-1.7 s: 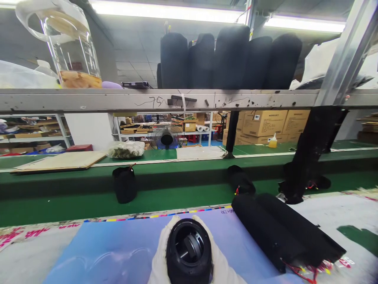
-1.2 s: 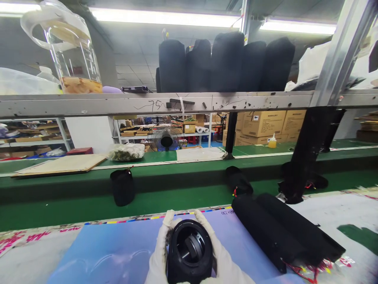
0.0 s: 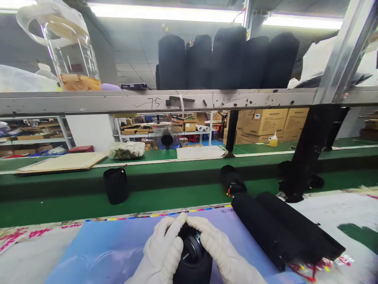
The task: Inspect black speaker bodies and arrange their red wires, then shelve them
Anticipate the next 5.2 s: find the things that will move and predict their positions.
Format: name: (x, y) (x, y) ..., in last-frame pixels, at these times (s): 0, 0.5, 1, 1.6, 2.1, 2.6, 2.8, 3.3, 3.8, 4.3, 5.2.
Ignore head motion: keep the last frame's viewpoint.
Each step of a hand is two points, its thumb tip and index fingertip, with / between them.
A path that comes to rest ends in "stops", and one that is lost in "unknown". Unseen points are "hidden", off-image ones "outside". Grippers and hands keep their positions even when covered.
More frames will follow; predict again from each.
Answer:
black cylindrical speaker body with red wires: (193, 254) (192, 255) (191, 255) (191, 256) (190, 254) (193, 244) (196, 240) (179, 264) (186, 267) (185, 264) (184, 268)
left hand: (178, 234)/(184, 217) (186, 256)/(181, 213) (175, 227)/(179, 214) (172, 226)/(181, 215) (168, 218)/(174, 211) (169, 223)/(157, 197) (189, 243)/(171, 198) (168, 241)/(179, 230) (176, 244)/(188, 234) (175, 237)/(178, 244) (170, 240)/(182, 240)
right hand: (203, 234)/(186, 221) (203, 237)/(191, 214) (203, 232)/(186, 224) (200, 227)/(186, 223) (198, 220)/(186, 220) (207, 241)/(213, 201) (200, 281)/(206, 211) (211, 260)/(203, 225) (190, 246)/(187, 233) (197, 241)/(186, 246) (193, 236)/(200, 245)

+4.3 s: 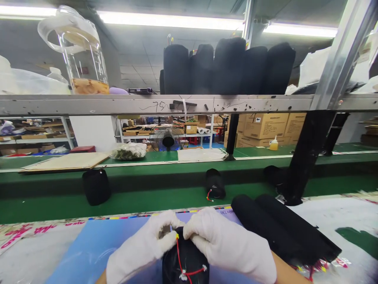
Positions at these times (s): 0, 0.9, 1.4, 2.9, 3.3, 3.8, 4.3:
black cylindrical speaker body with red wires: (185, 258) (185, 261) (185, 259) hidden (183, 263) (184, 269) (183, 264)
left hand: (176, 232)/(179, 239) (171, 235)/(183, 235) (171, 246)/(180, 249) unknown
right hand: (198, 237)/(186, 241) (193, 232)/(200, 240) (195, 237)/(192, 244) unknown

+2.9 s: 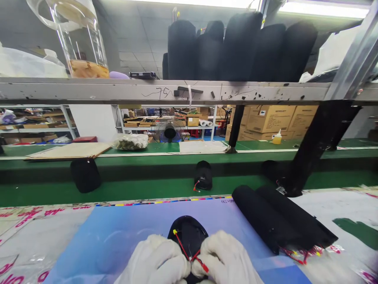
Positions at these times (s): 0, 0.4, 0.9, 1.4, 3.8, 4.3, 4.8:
black cylindrical speaker body with red wires: hidden (188, 245) (189, 250) (188, 245) (143, 173) stops
black cylindrical speaker body with red wires: (262, 219) (262, 219) (262, 219) (262, 219) (262, 219) (262, 219) (227, 216)
black cylindrical speaker body with red wires: (203, 176) (203, 176) (203, 176) (203, 176) hidden (314, 226) (313, 221)

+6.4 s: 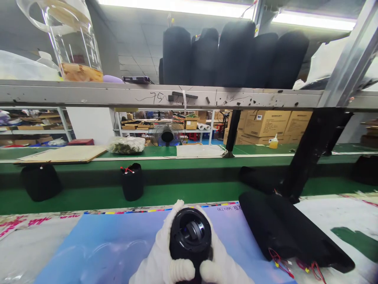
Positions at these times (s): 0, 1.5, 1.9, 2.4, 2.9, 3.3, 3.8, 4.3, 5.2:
black cylindrical speaker body with red wires: (191, 241) (196, 242) (197, 249) hidden hidden hidden hidden (168, 260) hidden
left hand: (193, 268)/(182, 203) (195, 245)/(188, 203) (177, 212)/(167, 191) (182, 211)/(179, 194) (179, 226)/(173, 200) (180, 245)/(169, 194) (176, 213)/(184, 217) (171, 221)/(179, 222) (170, 217)/(183, 213)

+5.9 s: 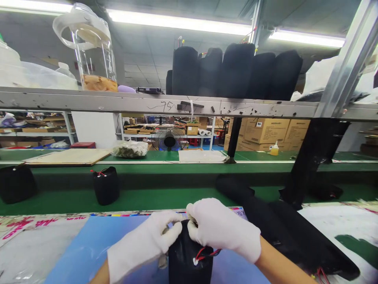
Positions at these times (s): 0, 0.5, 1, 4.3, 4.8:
left hand: (178, 225)/(191, 221) (179, 235)/(195, 224) unknown
right hand: (196, 224)/(199, 227) (189, 224)/(195, 229) (216, 255)/(204, 226) (226, 260)/(223, 254) (195, 259)/(196, 263)

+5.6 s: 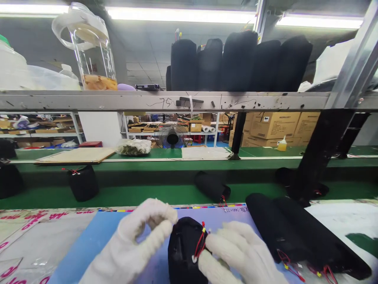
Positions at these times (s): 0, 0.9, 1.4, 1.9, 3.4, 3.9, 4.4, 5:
black cylindrical speaker body with red wires: (188, 252) (171, 254) (182, 252) (155, 175) (157, 179) stops
black cylindrical speaker body with red wires: (213, 186) (213, 186) (213, 186) (213, 186) (319, 233) (315, 230) stops
left hand: (172, 224)/(177, 220) (187, 214)/(178, 229) (173, 199)/(173, 194) (146, 186)/(151, 181) (167, 191)/(171, 195) (173, 196)/(184, 205) (190, 208)/(206, 226) (179, 203)/(196, 214)
right hand: (211, 259)/(197, 254) (193, 222)/(197, 223) outside/(195, 224) (161, 185)/(174, 170) (287, 208)/(292, 202) (261, 193)/(262, 177) (183, 224)/(184, 216) (198, 237)/(196, 195)

